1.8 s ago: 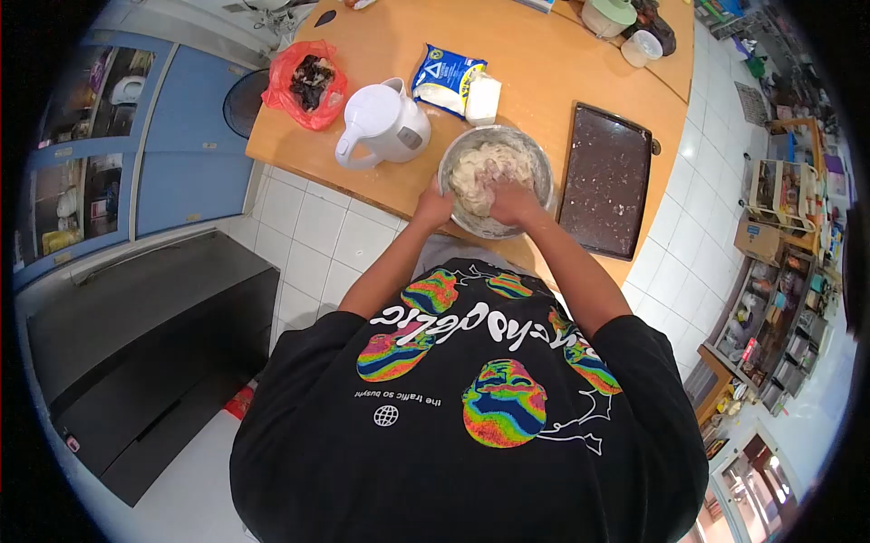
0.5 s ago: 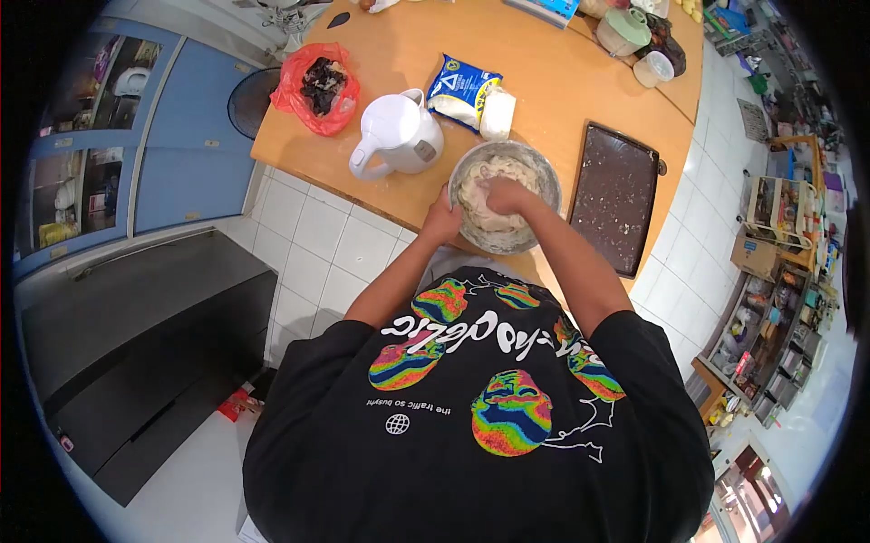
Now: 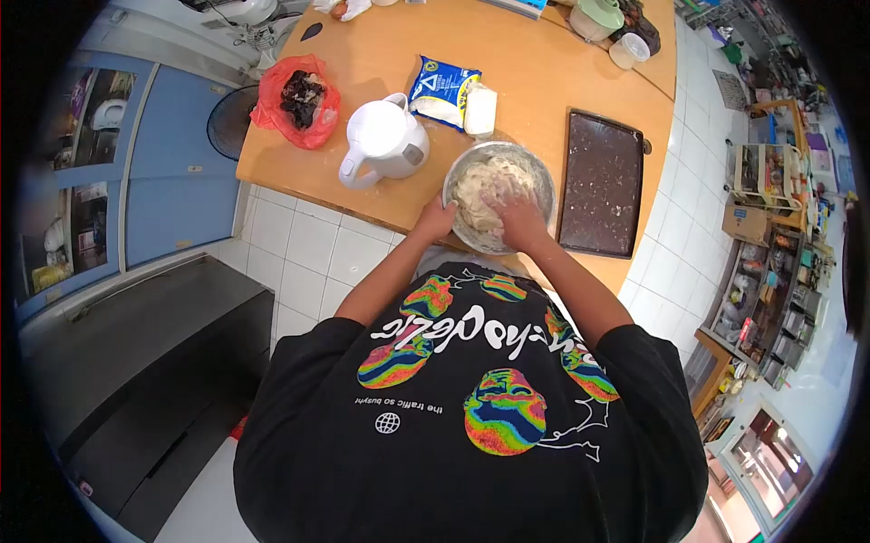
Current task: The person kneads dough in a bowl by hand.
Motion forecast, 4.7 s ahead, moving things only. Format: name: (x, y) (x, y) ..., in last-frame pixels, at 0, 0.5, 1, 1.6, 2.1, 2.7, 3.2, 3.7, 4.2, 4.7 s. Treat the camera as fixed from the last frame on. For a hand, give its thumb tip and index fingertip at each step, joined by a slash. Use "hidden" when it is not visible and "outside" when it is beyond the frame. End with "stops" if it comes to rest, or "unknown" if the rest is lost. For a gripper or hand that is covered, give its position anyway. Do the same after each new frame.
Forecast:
metal mixing bowl: (499, 197) (490, 200) (488, 210) (486, 212) (483, 210) (478, 205) (475, 209) (477, 204) (480, 199) (483, 197)
lump of dough: (492, 190) (482, 187) (480, 197) (480, 200) (480, 200) (475, 192) (480, 189) (473, 179) (482, 183) (482, 183)
left hand: (454, 201)/(451, 185) (443, 199)/(441, 190) (442, 194)/(447, 175) (440, 199)/(444, 176) (436, 194)/(440, 173) (432, 201)/(436, 178) (432, 188)/(438, 174) stops
right hand: (503, 223)/(484, 193) (491, 191)/(490, 172) (495, 208)/(494, 187) (485, 214)/(476, 189) (500, 217)/(498, 195) (483, 205)/(455, 188) (483, 195)/(497, 184) (494, 203)/(481, 186) (484, 211)/(474, 201) (488, 241)/(499, 239)

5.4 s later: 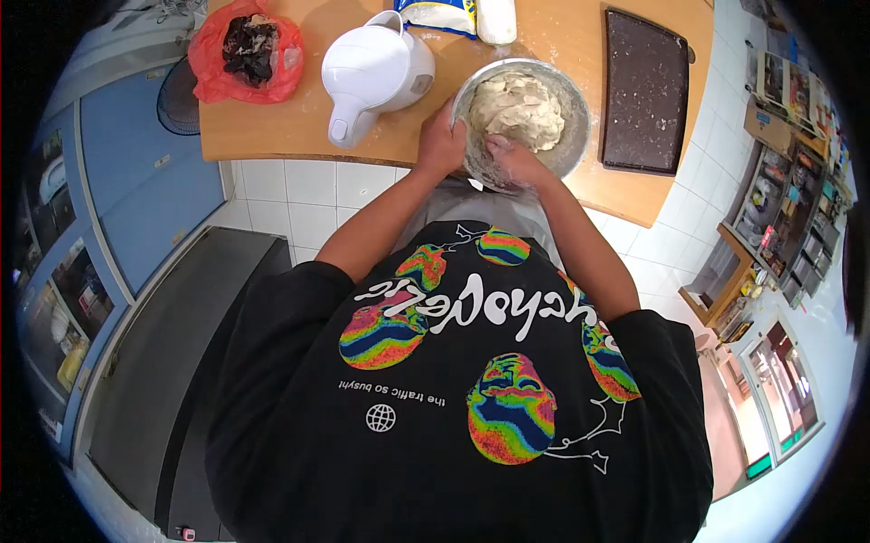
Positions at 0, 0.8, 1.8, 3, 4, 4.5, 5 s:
left hand: (461, 118)/(461, 89) (460, 118)/(463, 87) (457, 129)/(451, 96) (461, 121)/(460, 101) (470, 110)/(469, 104) (467, 110)/(469, 115) (473, 109)/(474, 102)
right hand: (490, 143)/(484, 137) (523, 172)/(523, 163) (530, 152)/(511, 148) (490, 169)/(495, 162) (498, 171)/(489, 146) (490, 152)/(480, 133) (538, 157)/(539, 119)

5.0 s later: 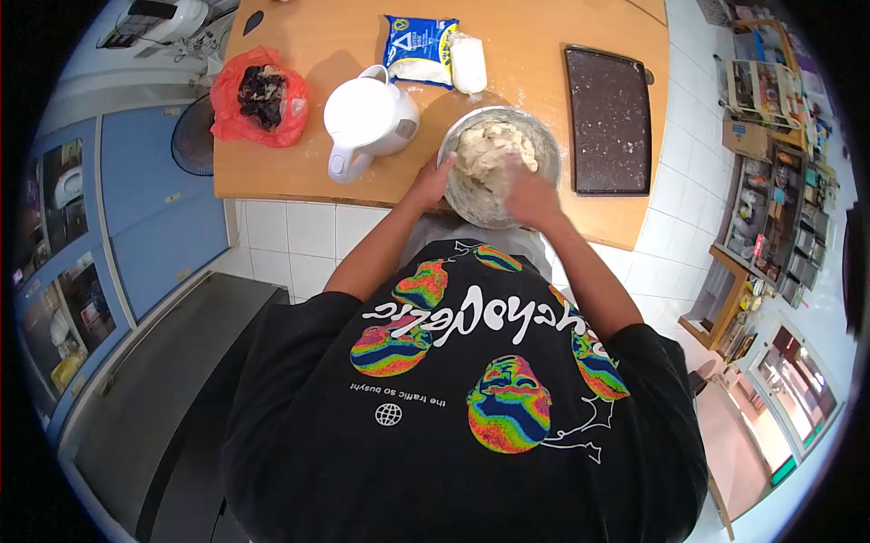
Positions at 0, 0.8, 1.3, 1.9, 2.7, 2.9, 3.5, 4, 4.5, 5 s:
left hand: (453, 151)/(454, 146) (451, 153)/(449, 139) (449, 151)/(447, 141) (449, 161)/(448, 146) (455, 164)/(463, 151) (455, 159)/(461, 144) (449, 151)/(450, 131) (447, 149)/(450, 127) (446, 141)/(449, 121) (441, 147)/(448, 128)
right hand: (510, 187)/(509, 154) (509, 193)/(509, 177) (523, 190)/(514, 168) (494, 164)/(494, 132) (529, 170)/(527, 150) (531, 167)/(530, 138) (497, 163)/(506, 127) (535, 165)/(530, 148) (499, 162)/(473, 151) (502, 169)/(495, 139)

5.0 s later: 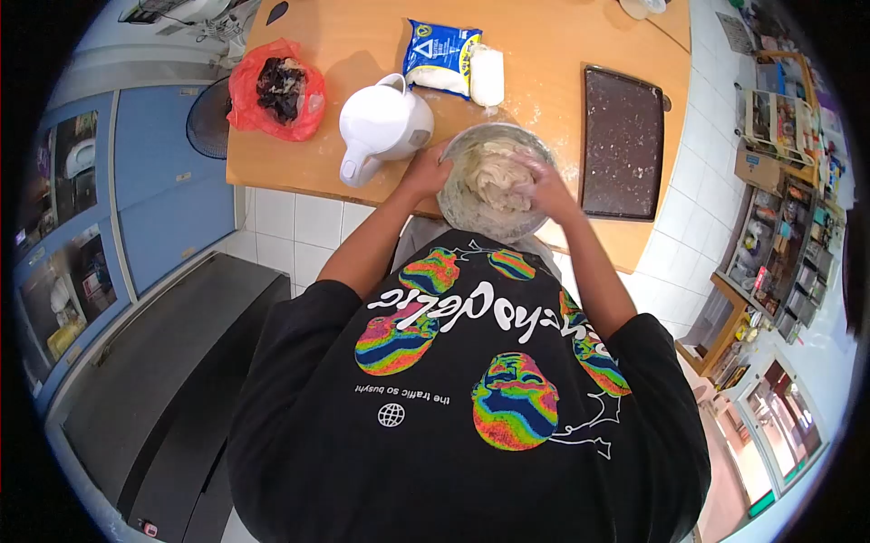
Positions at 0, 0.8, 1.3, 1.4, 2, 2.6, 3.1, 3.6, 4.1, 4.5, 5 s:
left hand: (452, 159)/(461, 140) (453, 160)/(462, 136) (467, 143)/(468, 134) (468, 144)/(470, 134) (456, 157)/(461, 145) (459, 147)/(463, 140) (457, 145)/(462, 136) (461, 142)/(468, 131) (465, 142)/(466, 142) (470, 135)/(470, 139) (473, 135)/(472, 137)
right hand: (510, 185)/(506, 155) (508, 211)/(493, 189) (471, 181)/(483, 148) (471, 184)/(478, 150) (489, 169)/(480, 161) (474, 173)/(483, 145) (476, 191)/(477, 174) (490, 168)/(493, 158) (500, 195)/(499, 187) (480, 173)/(489, 158) (487, 178)/(482, 162)

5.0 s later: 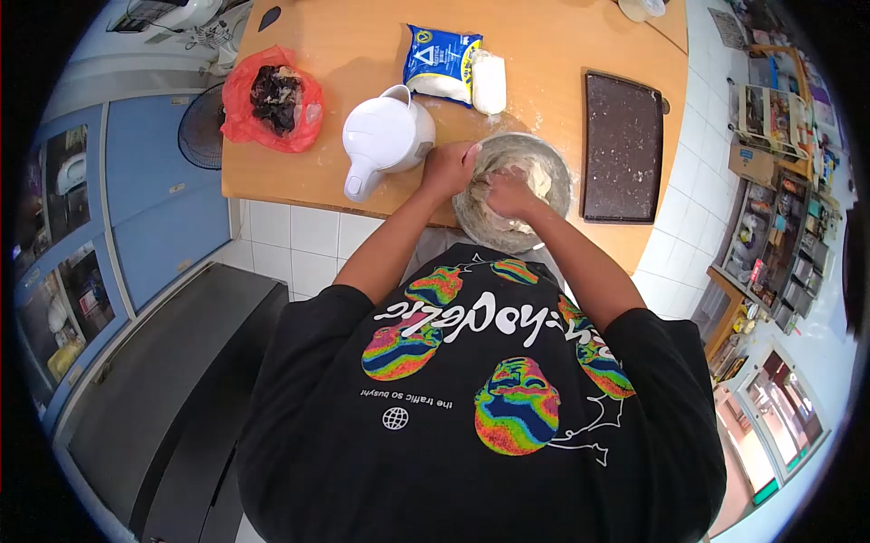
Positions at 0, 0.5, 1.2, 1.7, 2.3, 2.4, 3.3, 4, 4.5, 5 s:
metal mixing bowl: (513, 191) (515, 192) (515, 193) (515, 192) (530, 189) (530, 190) (513, 190) (511, 183) stops
left hand: (478, 145)/(476, 147) (483, 146)/(479, 150) (481, 148)/(476, 149) (484, 144)/(476, 147) (486, 158)/(483, 147) (488, 157)/(486, 145) (464, 160)/(462, 155) (464, 174)/(472, 159) (459, 174)/(465, 154) (455, 180)/(457, 166)
right hand: (491, 187)/(485, 170) (490, 180)/(493, 164) (522, 213)/(510, 191) (528, 218)/(521, 199) (540, 199)/(552, 173) (535, 207)/(530, 165) (525, 199)/(521, 172) (513, 197)/(485, 182) (509, 171)/(516, 139) (538, 184)/(517, 165)

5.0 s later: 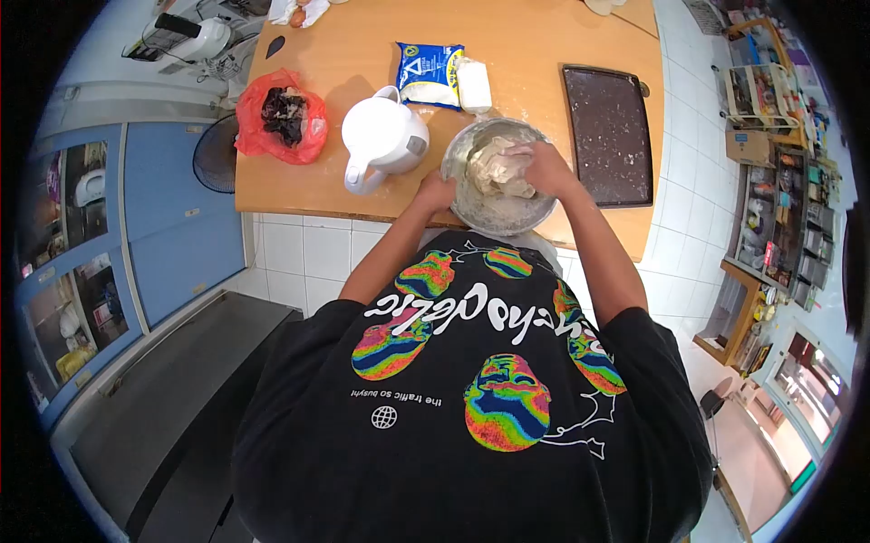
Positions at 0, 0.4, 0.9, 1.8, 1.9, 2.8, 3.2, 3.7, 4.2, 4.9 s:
metal mixing bowl: (500, 175) (498, 177) (500, 172) (496, 174) (496, 173) (503, 169) (504, 167) (517, 155) (522, 163) (516, 153)
lump of dough: (500, 167) (499, 169) (495, 163) (491, 161) (490, 162) (495, 157) (494, 158) (508, 146) (512, 152) (511, 145)
left hand: (451, 177)/(452, 166) (453, 184)/(458, 168) (460, 184)/(464, 172) (452, 184)/(456, 173) (456, 186)/(458, 174) (450, 168)/(448, 150) (450, 155)/(455, 137) (460, 150)/(462, 125) (469, 156)/(468, 116) (470, 153)/(467, 126)
right hand: (527, 168)/(505, 152) (521, 170)/(504, 144) (506, 176)/(482, 173) (508, 163)/(496, 144) (506, 155)/(495, 131) (493, 132)/(499, 132) (504, 150)/(514, 117) (524, 138)/(541, 99) (518, 163)/(511, 141) (496, 160)/(494, 127)

